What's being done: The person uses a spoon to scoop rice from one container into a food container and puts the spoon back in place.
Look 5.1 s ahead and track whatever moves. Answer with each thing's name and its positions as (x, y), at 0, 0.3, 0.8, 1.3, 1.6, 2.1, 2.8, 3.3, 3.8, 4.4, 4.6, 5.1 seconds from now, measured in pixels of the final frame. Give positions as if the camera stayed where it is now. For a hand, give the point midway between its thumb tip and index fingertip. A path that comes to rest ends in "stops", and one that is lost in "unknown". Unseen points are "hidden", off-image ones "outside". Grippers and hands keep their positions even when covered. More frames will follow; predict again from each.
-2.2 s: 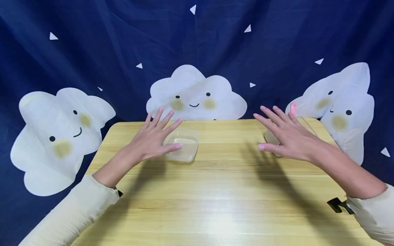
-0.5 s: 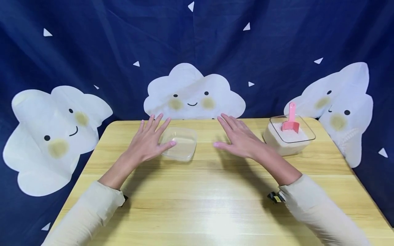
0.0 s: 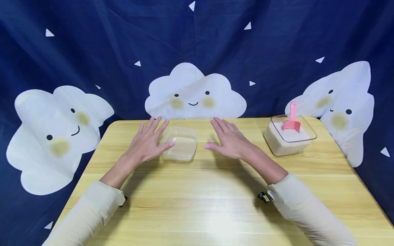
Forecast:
small clear plastic food container: (182, 144) (182, 144) (182, 144) (182, 144) (182, 144) (181, 144) (180, 144) (180, 144) (183, 146) (187, 148) (189, 148) (196, 150)
right hand: (208, 132) (202, 133) (196, 137) (193, 138) (191, 139) (191, 139) (195, 140) (195, 143) (199, 145) (203, 147) (205, 147) (212, 149)

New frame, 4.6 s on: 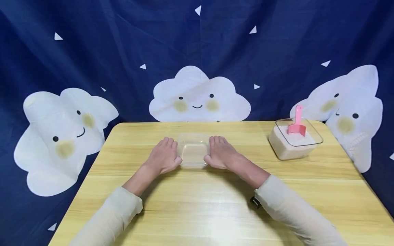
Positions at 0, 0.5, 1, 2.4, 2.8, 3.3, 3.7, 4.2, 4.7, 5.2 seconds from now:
small clear plastic food container: (193, 151) (200, 153) (205, 154) (215, 155) (217, 155) stops
left hand: (173, 154) (179, 157) (185, 158) (196, 160) stops
right hand: (209, 150) (217, 151) (221, 152) (231, 153) (233, 153) (233, 153) (233, 152) (232, 148) (239, 140) (258, 128)

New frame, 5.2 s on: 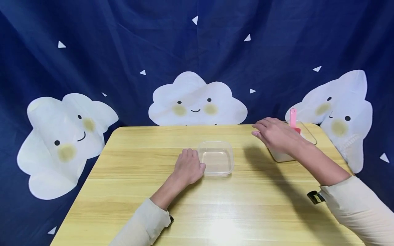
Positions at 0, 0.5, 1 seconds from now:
pink plastic scoop: (294, 123) (294, 123) (287, 133)
right hand: (254, 130) (270, 124) (281, 121)

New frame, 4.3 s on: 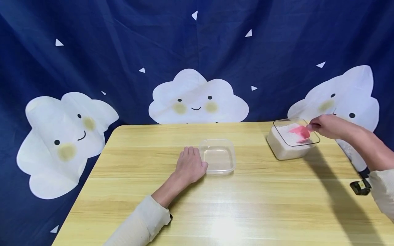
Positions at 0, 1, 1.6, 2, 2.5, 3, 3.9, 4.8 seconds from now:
pink plastic scoop: (303, 131) (302, 133) (303, 131) (302, 130) (302, 129) (299, 127) (291, 125) (272, 127)
right hand: (311, 129) (312, 130) (315, 128) (317, 127) (317, 126) (313, 125) (303, 124) (283, 126)

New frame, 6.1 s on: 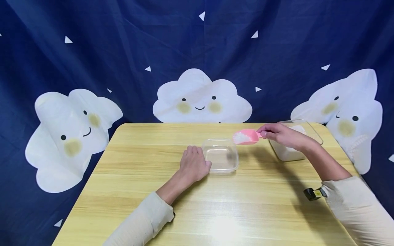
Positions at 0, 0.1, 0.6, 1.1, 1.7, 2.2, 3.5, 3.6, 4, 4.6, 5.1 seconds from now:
pink plastic scoop: (249, 137) (248, 137) (242, 141) (238, 146) (237, 147) (235, 147) (235, 148) (235, 148) (237, 147) (244, 139) (256, 132)
right hand: (259, 135) (258, 136) (252, 140) (249, 146) (248, 146) (247, 145) (247, 143) (248, 143) (251, 141) (257, 137) (271, 129)

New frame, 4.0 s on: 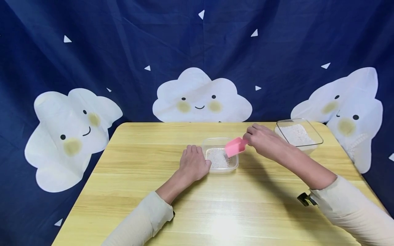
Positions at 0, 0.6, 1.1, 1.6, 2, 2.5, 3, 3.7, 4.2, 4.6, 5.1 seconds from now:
pink plastic scoop: (237, 146) (244, 138) (256, 131) (271, 125) (281, 124) (295, 123) (304, 126) (301, 132) (299, 134) (299, 134) (302, 135)
right hand: (251, 140) (257, 137) (271, 129) (287, 125) (298, 124) (313, 124) (323, 127) (316, 132) (310, 136) (309, 136) (313, 136)

